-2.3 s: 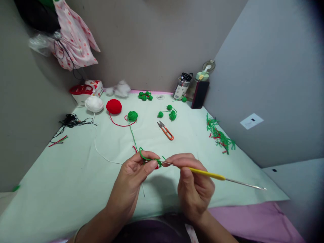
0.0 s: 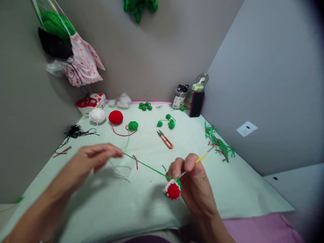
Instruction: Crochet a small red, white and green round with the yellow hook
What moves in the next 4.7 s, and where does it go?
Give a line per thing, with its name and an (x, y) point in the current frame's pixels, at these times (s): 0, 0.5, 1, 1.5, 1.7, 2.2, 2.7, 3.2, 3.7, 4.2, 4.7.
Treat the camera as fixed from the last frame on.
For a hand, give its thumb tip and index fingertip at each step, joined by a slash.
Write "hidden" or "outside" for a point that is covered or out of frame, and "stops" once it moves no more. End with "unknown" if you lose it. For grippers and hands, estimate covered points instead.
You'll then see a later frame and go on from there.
yellow crochet hook: (201, 157) (194, 161) (201, 168) (197, 191) (200, 179) (202, 185) (194, 163) (167, 212) (189, 184) (184, 169) (193, 172)
red, white and green crochet round: (173, 189) (154, 185) (158, 177) (158, 173) (156, 174) (157, 173) (157, 173) (154, 174) (157, 174) (157, 172) (151, 170)
left hand: (112, 144)/(113, 148) (135, 147)/(136, 176) (157, 170)/(163, 168) (160, 169)/(158, 154) (159, 168)/(154, 149) (161, 170)/(157, 153) (158, 169)/(156, 153) (158, 171)/(154, 152) (158, 169)/(155, 151) (159, 168)/(155, 151) (154, 168)/(151, 152)
right hand: (195, 163)/(185, 172) (179, 165)/(170, 172) (182, 169)/(172, 171) (168, 174)/(161, 172) (173, 174)/(165, 174) (174, 175)/(166, 173) (178, 165)/(170, 169) (159, 181)/(148, 177) (161, 174)/(153, 171) (166, 165)/(159, 168) (170, 171)/(161, 170)

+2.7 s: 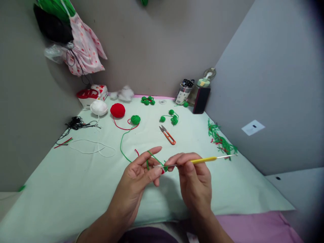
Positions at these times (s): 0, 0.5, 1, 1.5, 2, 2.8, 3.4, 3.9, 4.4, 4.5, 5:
yellow crochet hook: (204, 160) (173, 209) (198, 181) (193, 166) (203, 169) (209, 176) (200, 164) (198, 158) (204, 167) (197, 166) (198, 161)
red, white and green crochet round: (163, 169) (159, 169) (163, 169) (163, 167) (156, 165) (157, 166) (155, 164) (158, 167) (157, 166) (161, 168) (158, 164)
left hand: (164, 164)/(161, 148) (164, 166)/(159, 147) (164, 164)/(160, 146) (164, 164)/(160, 146) (159, 163)/(156, 147) (160, 162)/(159, 146) (159, 159)/(158, 147) (160, 163)/(158, 149) (160, 161)/(159, 147) (163, 164)/(160, 147) (161, 160)/(159, 146)
right hand: (186, 162)/(177, 165) (164, 177)/(154, 172) (167, 170)/(159, 166) (172, 161)/(165, 163) (177, 167)/(168, 166) (178, 167)/(170, 165) (175, 161)/(168, 162) (179, 159)/(170, 162) (179, 164)/(169, 164) (175, 163)/(167, 165) (176, 160)/(168, 161)

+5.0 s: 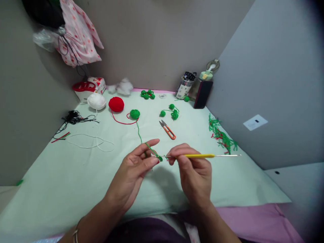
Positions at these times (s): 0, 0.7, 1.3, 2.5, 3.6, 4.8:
yellow crochet hook: (200, 156) (200, 161) (197, 153) (198, 163) (198, 152) (204, 160)

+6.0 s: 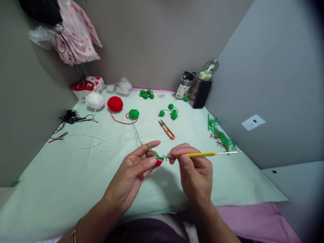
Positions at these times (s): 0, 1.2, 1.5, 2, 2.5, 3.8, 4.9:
yellow crochet hook: (201, 155) (187, 201) (205, 175) (177, 191) (193, 154) (198, 197) (206, 152)
red, white and green crochet round: (158, 161) (159, 162) (160, 161) (156, 161) (160, 162) (155, 155) (161, 164)
left hand: (161, 156)/(160, 143) (162, 160)/(157, 142) (161, 157)/(158, 142) (162, 156)/(160, 141) (162, 160)/(158, 142) (155, 156)/(152, 139) (167, 160)/(164, 139)
right hand: (177, 155)/(170, 156) (164, 170)/(154, 167) (176, 164)/(167, 160) (165, 165)/(156, 160) (173, 154)/(166, 155) (169, 169)/(158, 168) (188, 153)/(177, 155)

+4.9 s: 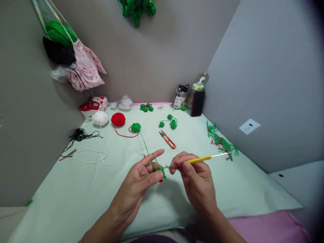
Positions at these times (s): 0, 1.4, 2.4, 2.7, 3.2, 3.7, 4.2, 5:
yellow crochet hook: (199, 159) (186, 192) (179, 204) (185, 184) (190, 169) (184, 181) (188, 158) (135, 133)
red, white and green crochet round: (161, 174) (161, 178) (157, 173) (160, 171) (163, 172) (159, 171) (162, 171) (130, 140)
left hand: (166, 170)/(164, 150) (163, 166)/(165, 154) (160, 165)/(159, 152) (163, 167)/(156, 147) (165, 167)/(161, 150) (163, 164)/(155, 145) (167, 168)/(161, 149) (129, 127)/(127, 130)
right hand: (183, 161)/(175, 164) (167, 175)/(158, 169) (168, 177)/(158, 170) (169, 169)/(161, 168) (166, 167)/(159, 165) (168, 167)/(159, 165) (176, 157)/(170, 159) (164, 144)/(166, 138)

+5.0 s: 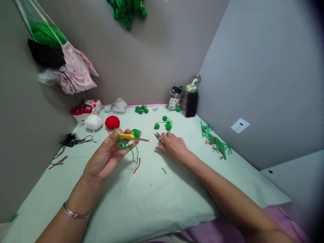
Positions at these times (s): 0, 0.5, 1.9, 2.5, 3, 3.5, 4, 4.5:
yellow crochet hook: (128, 136) (124, 144) (165, 145) (172, 134) (170, 143) (165, 152) (155, 166) (156, 172)
red, white and green crochet round: (122, 144) (118, 152) (149, 157) (144, 152) (142, 151) (143, 151) (144, 148) (143, 151)
orange thread snips: (160, 138) (149, 147) (151, 151) (151, 151) (151, 151) (151, 151) hidden hidden
left hand: (120, 130)/(119, 134) (118, 137)/(116, 141) (149, 155)/(150, 143) (145, 152)/(146, 145) (144, 149)/(144, 143) (145, 149)/(145, 144) (144, 146)/(144, 145) (139, 144)/(137, 145)
right hand: (159, 146)/(161, 140) (151, 143)/(148, 149) (152, 144)/(146, 142) (167, 129)/(158, 139) (161, 141)/(153, 148) (153, 153)/(146, 153) (150, 155)/(138, 152) (151, 160)/(140, 158)

